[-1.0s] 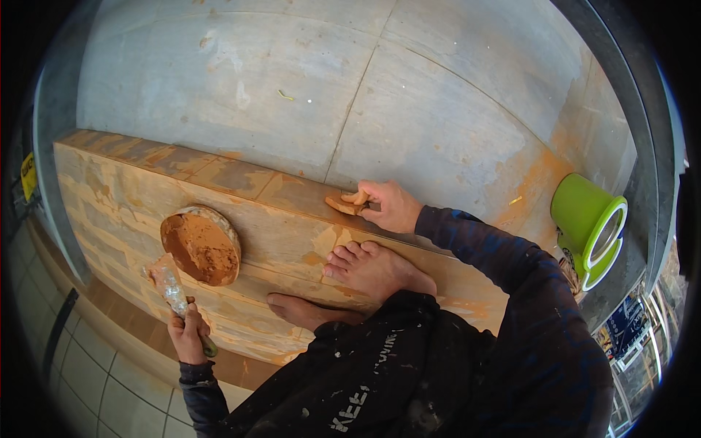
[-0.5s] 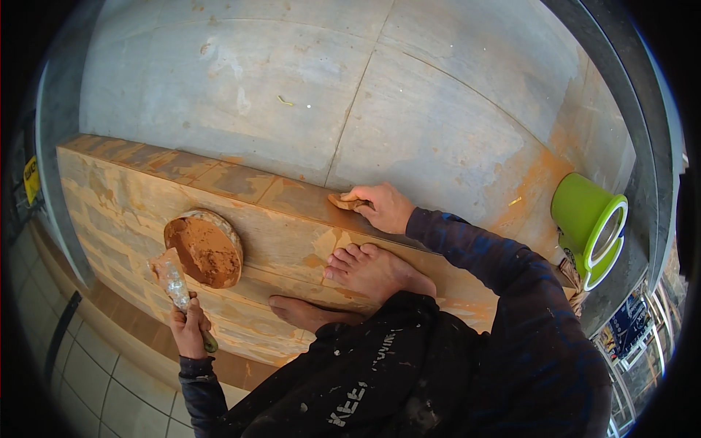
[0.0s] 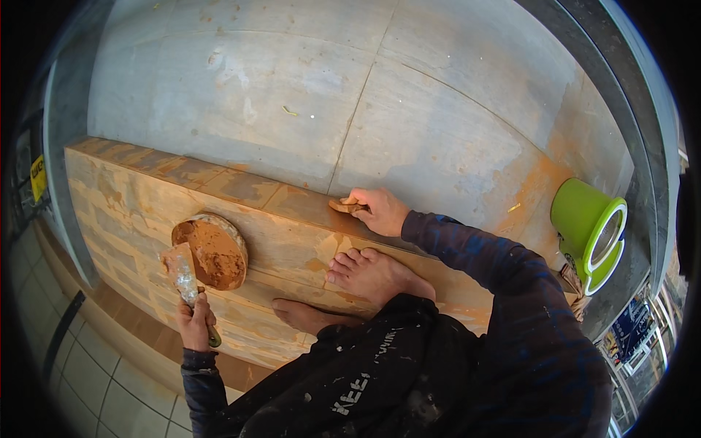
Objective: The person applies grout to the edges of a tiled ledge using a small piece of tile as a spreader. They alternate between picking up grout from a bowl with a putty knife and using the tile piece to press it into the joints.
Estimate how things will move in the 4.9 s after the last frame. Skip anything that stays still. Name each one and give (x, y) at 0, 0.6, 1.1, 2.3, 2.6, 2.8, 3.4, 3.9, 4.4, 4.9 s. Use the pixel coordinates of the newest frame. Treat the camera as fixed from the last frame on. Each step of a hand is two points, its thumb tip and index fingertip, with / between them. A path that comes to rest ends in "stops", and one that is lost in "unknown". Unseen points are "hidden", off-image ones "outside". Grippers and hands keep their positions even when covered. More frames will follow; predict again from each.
metal putty knife: (186, 284) (189, 275) (187, 268) (208, 341) (238, 394) (268, 403) (232, 315) (225, 269) (213, 278) (234, 295)
small grout-covered tile spreader: (345, 206) (354, 205) (419, 186) (274, 216) (195, 253) (179, 278) (190, 266) (217, 252) (364, 217) (386, 239)
left hand: (200, 295)/(201, 293) (202, 285)/(201, 285) (202, 281)/(202, 277) (221, 349)/(219, 342) (252, 399)/(246, 391) (280, 409)/(274, 401) (250, 329)/(247, 318) (245, 282)/(239, 274) (226, 273)/(229, 273) (250, 288)/(249, 291)
right hand: (357, 211)/(350, 203) (367, 197)/(357, 192) (409, 159)/(403, 168) (273, 190)/(261, 206) (182, 238)/(182, 252) (168, 270)/(171, 279) (200, 263)/(185, 269) (229, 253)/(219, 252) (375, 229)/(358, 200) (404, 248)/(392, 243)

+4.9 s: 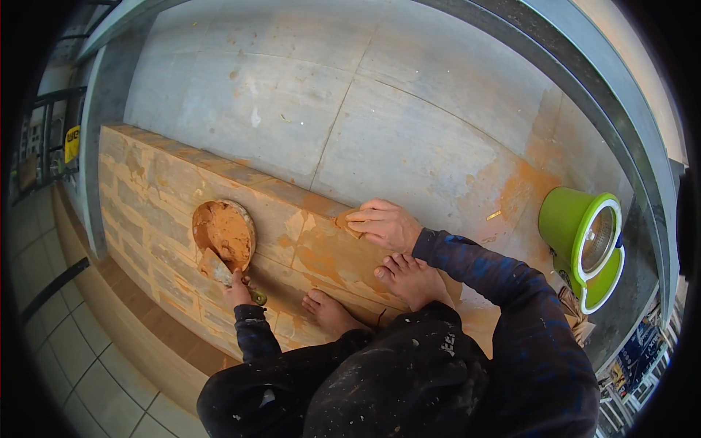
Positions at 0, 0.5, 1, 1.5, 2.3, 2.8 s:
metal putty knife: (220, 272) (236, 287) stops
small grout-covered tile spreader: (349, 222) (327, 208) (326, 207) (325, 202) (331, 223) (319, 205)
left hand: (235, 268)/(234, 272) (252, 284)/(251, 288) (253, 285)/(251, 290) stops
right hand: (368, 234)/(354, 226) (349, 208)/(334, 202) (351, 218)/(335, 209) (343, 208)/(329, 200) (339, 221)/(324, 215) (330, 205)/(318, 195)

